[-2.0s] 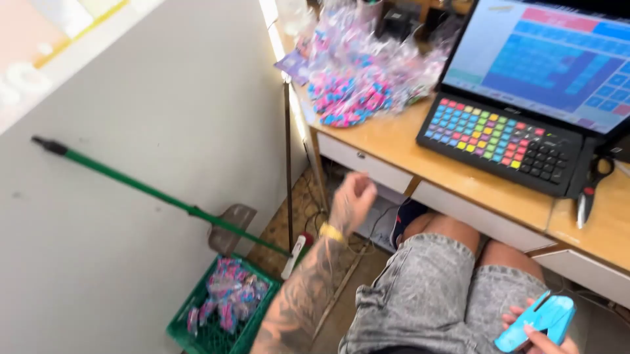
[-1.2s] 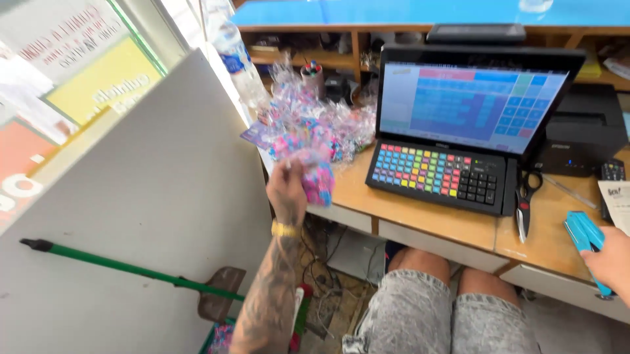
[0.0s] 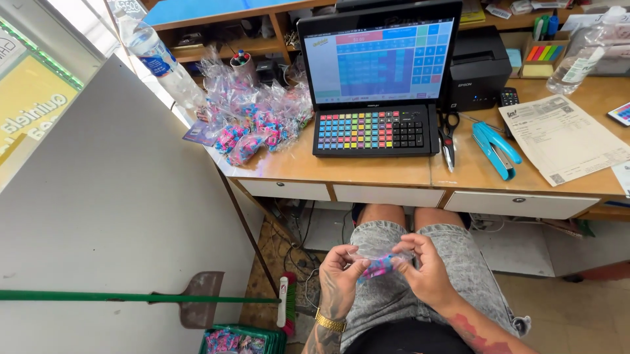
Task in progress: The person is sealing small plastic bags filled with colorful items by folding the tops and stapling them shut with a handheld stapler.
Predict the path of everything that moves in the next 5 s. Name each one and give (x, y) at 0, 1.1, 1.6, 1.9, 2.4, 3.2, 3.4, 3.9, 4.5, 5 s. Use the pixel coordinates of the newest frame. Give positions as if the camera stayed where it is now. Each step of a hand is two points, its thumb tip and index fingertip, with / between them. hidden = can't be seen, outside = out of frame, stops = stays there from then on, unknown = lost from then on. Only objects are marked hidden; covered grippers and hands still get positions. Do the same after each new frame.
left hand: (368, 259)/(358, 249) (345, 256)/(351, 250) (341, 258)/(345, 251) (343, 260)/(343, 252) (352, 265)/(346, 258) (342, 263)/(345, 259) (356, 271)/(340, 249) (355, 256)/(360, 257) (348, 252)/(352, 249) (366, 258)/(364, 250)
right hand: (394, 260)/(400, 242) (411, 261)/(408, 252) (401, 255)/(394, 250) (402, 260)/(398, 249) (408, 258)/(405, 248) (412, 261)/(403, 252) (408, 261)/(401, 252) (388, 254)/(381, 249) (401, 246)/(393, 242) (397, 243)/(396, 241)

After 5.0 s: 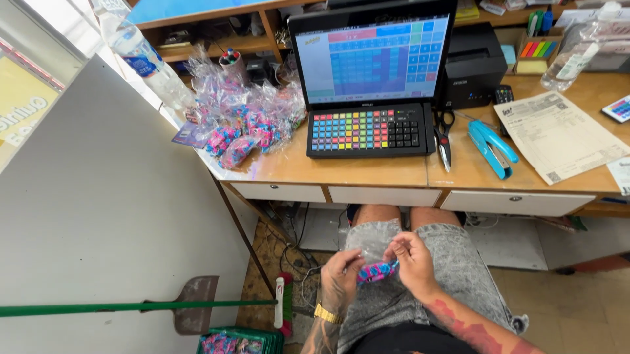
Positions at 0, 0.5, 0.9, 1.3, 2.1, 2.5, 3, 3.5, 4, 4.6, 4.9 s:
blue handheld stapler: (491, 148) (491, 148) (491, 148) (491, 148) (491, 148) (491, 148) (516, 164) (422, 264) (413, 274) (424, 265) (415, 271)
small clear bag of pink and blue candies: (376, 269) (376, 267) (376, 270) (373, 274) (394, 277) (391, 278) (385, 281) stops
left hand: (362, 259)/(360, 251) (357, 265)/(355, 262) (356, 268)/(352, 265) (343, 263)/(346, 260) (393, 277)/(384, 280) (383, 271)/(378, 283) (382, 269)/(375, 280) (384, 271)/(373, 281) stops
right hand: (393, 244)/(392, 241) (405, 266)/(399, 252) (405, 263)/(403, 256) (400, 262)/(394, 259) (401, 276)/(394, 269) (444, 193)/(460, 177) (492, 173)/(500, 158) (440, 268)/(423, 251) (431, 273)/(419, 261) (440, 274)/(420, 249) (401, 279)/(400, 259)

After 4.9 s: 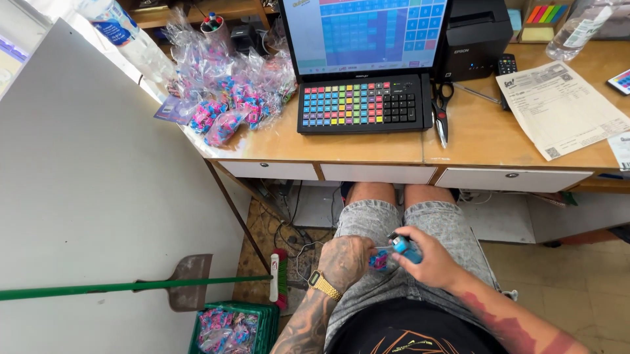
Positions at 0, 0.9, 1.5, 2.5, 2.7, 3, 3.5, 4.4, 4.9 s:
blue handheld stapler: (408, 249) (409, 241) (398, 249) (398, 245) (397, 245) (396, 245) (398, 244) (394, 251) (404, 264)
left hand: (379, 250)/(368, 259) (372, 248)/(368, 256) (375, 248)/(371, 252) (376, 256)/(378, 250) (375, 257)/(379, 246) (376, 257)/(378, 249) (379, 255)/(378, 249) (377, 257)/(378, 251) (380, 266)/(380, 256)
right hand: (394, 257)/(393, 237) (408, 255)/(399, 233) (383, 253)/(383, 245) (383, 250)/(381, 243) (382, 251)/(381, 244) (383, 251)/(381, 246) (381, 248)/(381, 244) (382, 255)/(381, 246) (388, 262)/(387, 254)

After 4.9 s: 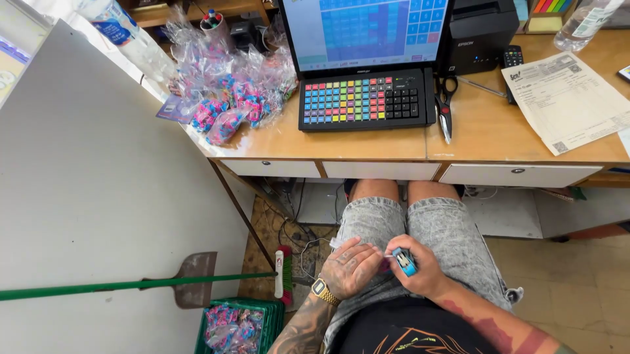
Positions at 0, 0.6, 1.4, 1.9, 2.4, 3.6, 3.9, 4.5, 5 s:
blue handheld stapler: (405, 262) (428, 293) (433, 304) (432, 305) (429, 296) (430, 303) (430, 304) (427, 305) (425, 306)
small clear bag of pink and blue candies: (384, 262) (393, 268) (398, 271) (398, 275) (396, 267) (398, 272) stops
left hand: (380, 263)/(381, 253) (391, 281)/(392, 272) (398, 289)/(396, 280) (399, 289)/(396, 284) (393, 279)/(393, 275) (396, 282)/(394, 277) stops
right hand: (388, 259)/(388, 251) (404, 277)/(410, 273) (407, 290)/(418, 287) (404, 292)/(421, 292) (401, 278)/(414, 278) (400, 288)/(416, 288) (400, 286)/(414, 287) (401, 294)/(411, 291) (405, 295)/(409, 291)

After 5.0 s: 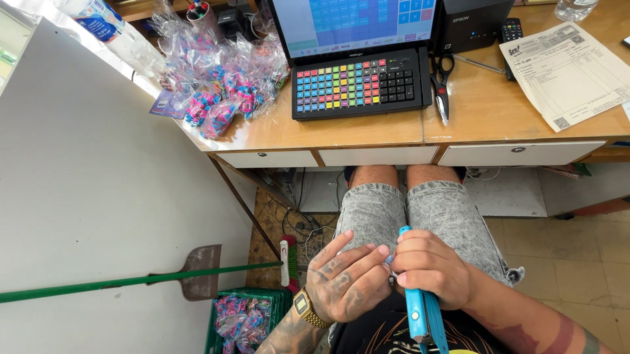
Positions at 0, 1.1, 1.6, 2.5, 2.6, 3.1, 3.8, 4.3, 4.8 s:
blue handheld stapler: (419, 294) (412, 252) (400, 227) (381, 242) (384, 235) (399, 227) (340, 237) (314, 264) (337, 267)
small clear bag of pink and blue candies: (390, 263) (363, 265) (351, 246) (335, 262) (335, 262) (362, 258) (364, 271) stops
left hand: (388, 277)/(387, 266) (377, 263)/(366, 241) (348, 246)/(349, 242) (349, 246)/(351, 245) (347, 245)/(349, 246) (355, 239)/(337, 226) (374, 259)/(364, 242) (344, 255)/(345, 243) unknown
right hand: (399, 283)/(403, 280) (389, 248)/(389, 241) (408, 239)/(395, 214) (394, 228)/(389, 228) (402, 229)/(382, 220) (394, 235)/(396, 214) (397, 222)/(387, 186) (334, 268)/(335, 257) (334, 270)/(331, 251)

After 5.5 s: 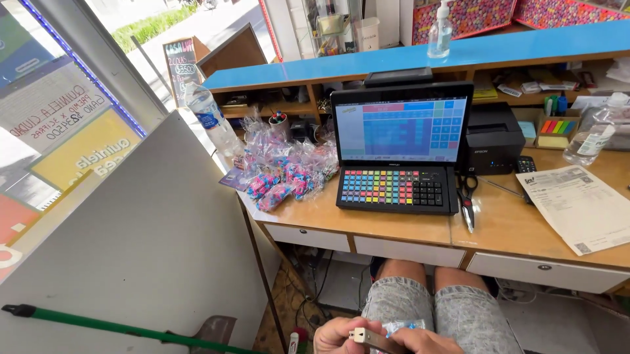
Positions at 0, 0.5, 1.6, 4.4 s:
blue handheld stapler: (374, 340) (383, 327) (369, 322) (430, 341)
left hand: (355, 339)/(361, 319) (389, 324)/(377, 305) (357, 309)/(374, 298) (412, 335)/(410, 346)
right hand: (391, 347)/(387, 347) (416, 341)/(403, 337) outside/(400, 346) (444, 345)/(418, 335)

